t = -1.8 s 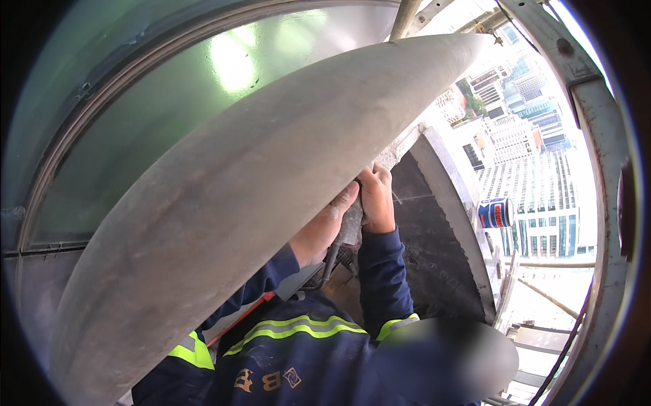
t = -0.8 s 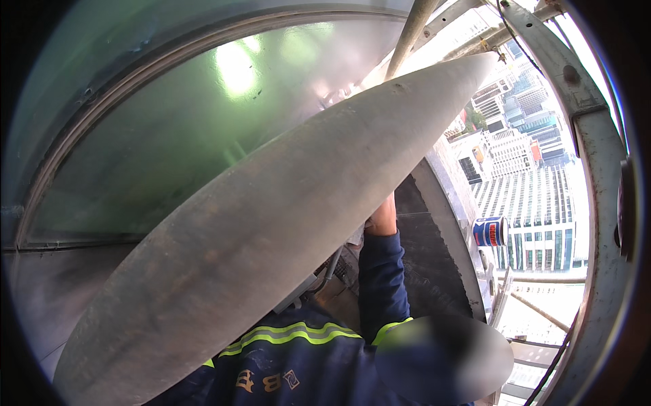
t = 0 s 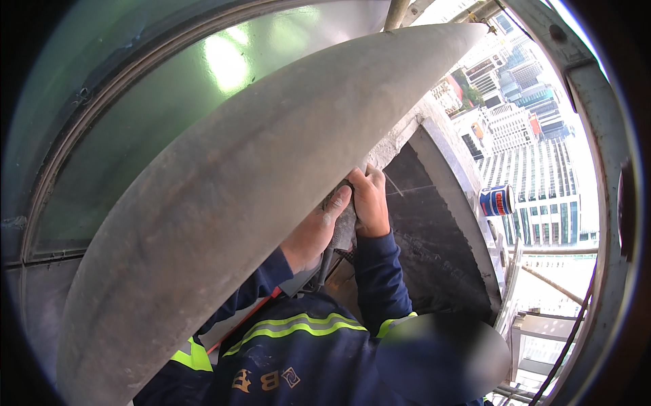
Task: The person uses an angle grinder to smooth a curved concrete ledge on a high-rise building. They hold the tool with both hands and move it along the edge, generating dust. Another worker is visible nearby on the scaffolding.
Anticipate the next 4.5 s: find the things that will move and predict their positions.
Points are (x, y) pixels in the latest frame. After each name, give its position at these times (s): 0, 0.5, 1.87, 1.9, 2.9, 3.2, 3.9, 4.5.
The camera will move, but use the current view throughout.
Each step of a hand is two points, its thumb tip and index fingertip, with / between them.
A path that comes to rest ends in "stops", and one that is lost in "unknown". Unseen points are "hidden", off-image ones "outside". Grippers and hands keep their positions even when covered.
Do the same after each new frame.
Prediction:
dusty grey angle grinder: (346, 215) (355, 208) (346, 179) (347, 179) (355, 191) (351, 195) (348, 181) (352, 169)
left hand: (340, 188)/(347, 205) (349, 175)/(356, 194) (341, 182)/(353, 204) (340, 182)/(353, 205) (349, 157)/(356, 175) (346, 164)/(357, 184) (340, 181)/(350, 206) (345, 169)/(355, 192)
right hand: (343, 166)/(338, 167) (352, 155)/(346, 156) (343, 160)/(336, 165) (343, 159)/(335, 165) (354, 137)/(348, 141) (349, 146)/(344, 149) (340, 163)/(335, 166) (344, 152)/(338, 155)

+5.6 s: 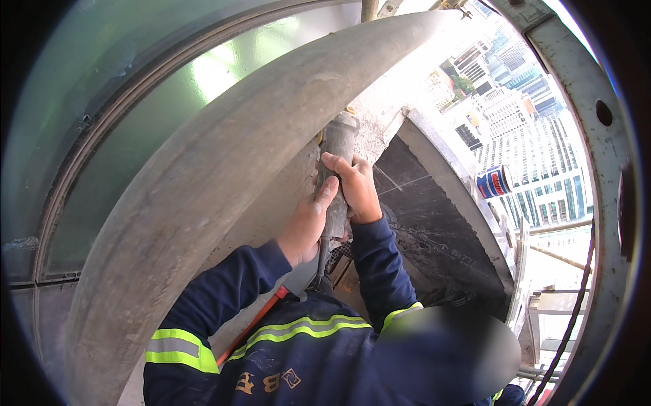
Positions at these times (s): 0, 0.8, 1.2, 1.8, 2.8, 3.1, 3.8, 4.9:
dusty grey angle grinder: (337, 173) (333, 181) (332, 183) (337, 174) (338, 171) (334, 181) (333, 186) (341, 199)
left hand: (331, 177)/(344, 196) (328, 185)/(342, 208) (326, 190)/(341, 210) (331, 179)/(346, 201) (336, 170)/(350, 190) (331, 188)/(346, 208) (329, 189)/(344, 210) (331, 170)/(340, 184)
right hand: (329, 158)/(325, 161) (326, 167)/(322, 172) (324, 170)/(321, 173) (329, 162)/(324, 167) (335, 154)/(329, 158) (328, 165)/(322, 170) (328, 170)/(322, 175) (332, 152)/(329, 155)

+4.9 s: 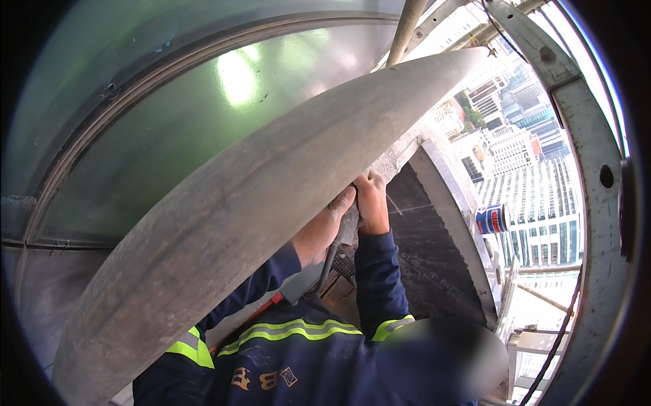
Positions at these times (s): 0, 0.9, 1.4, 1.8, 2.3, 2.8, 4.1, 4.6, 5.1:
dusty grey angle grinder: (349, 215) (341, 208) (346, 197) (351, 186) (348, 191) (339, 199) (348, 191) (347, 194) (340, 206)
left hand: (344, 186)/(350, 200) (339, 211)/(346, 219) (343, 198)/(352, 218) (342, 187)/(352, 212) (341, 195)/(350, 217) (333, 208)/(344, 232) (343, 193)/(352, 216) (343, 197)/(351, 217) (333, 216)/(343, 239)
right hand: (348, 169)/(344, 171) (340, 190)/(335, 191) (343, 180)/(338, 183) (344, 169)/(339, 173) (341, 175)/(336, 179) (333, 189)/(331, 188) (343, 173)/(337, 179) (341, 179)/(336, 181) (334, 194)/(328, 196)

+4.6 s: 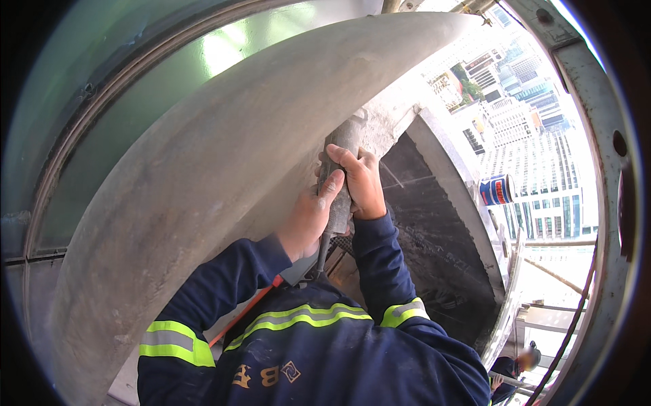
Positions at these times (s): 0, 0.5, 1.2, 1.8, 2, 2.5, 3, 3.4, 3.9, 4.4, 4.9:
dusty grey angle grinder: (341, 167) (334, 180) (333, 181) (339, 170) (340, 164) (337, 172) (330, 184) (328, 186) (335, 176) (339, 163) (335, 175)
left hand: (336, 170)/(347, 191) (327, 191)/(340, 215) (326, 190)/(340, 214) (333, 172)/(345, 192) (335, 166)/(347, 189) (331, 174)/(343, 198) (323, 193)/(336, 214) (321, 193)/(336, 214) (329, 181)/(342, 203) (333, 165)/(347, 189) (330, 181)/(342, 202)
right hand: (333, 152)/(329, 154) (327, 168)/(321, 171) (326, 168)/(319, 172) (333, 151)/(327, 155) (335, 145)/(328, 151) (330, 155)/(324, 160) (324, 170)/(318, 172) (320, 173)/(316, 173) (329, 160)/(323, 165) (333, 147)/(327, 153) (327, 162)/(324, 163)

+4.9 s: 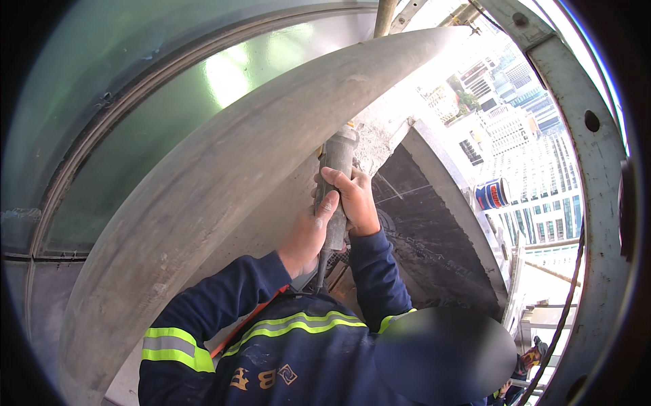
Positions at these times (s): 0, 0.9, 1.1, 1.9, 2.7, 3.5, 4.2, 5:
dusty grey angle grinder: (336, 185) (331, 198) (332, 193) (335, 176) (328, 200) (334, 186) (417, 207) (419, 252)
left hand: (332, 190)/(343, 210) (325, 204)/(339, 224) (326, 197)/(340, 217) (332, 176)/(345, 197) (321, 206)/(337, 227) (328, 188)/(342, 208) (412, 238)/(392, 234) (412, 289)/(406, 269)
right hand: (328, 173)/(325, 174) (324, 183)/(318, 187) (326, 178)/(321, 181) (329, 161)/(325, 165) (320, 186)/(316, 188) (327, 170)/(323, 173) (437, 197)/(413, 196) (425, 248)/(415, 238)

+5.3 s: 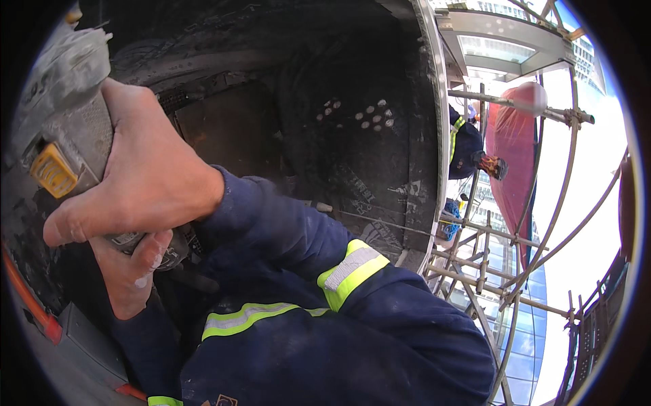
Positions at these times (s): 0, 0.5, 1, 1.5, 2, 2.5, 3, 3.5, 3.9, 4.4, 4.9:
dusty grey angle grinder: (76, 152) (266, 87) outside outside outside outside outside stops
left hand: (152, 233)/(119, 192) (272, 154)/(252, 128) (366, 54)/(356, 31) outside outside outside outside outside outside outside outside
right hand: (67, 235)/(63, 112) (312, 140)/(293, 94) (434, 107)/(440, 107) (438, 104)/(436, 104) (446, 55)/(439, 56) (438, 42)/(432, 41) (435, 41)/(424, 38) (440, 37)/(423, 34) (437, 35)/(420, 35) (441, 35)/(425, 37) (441, 39)/(426, 37)

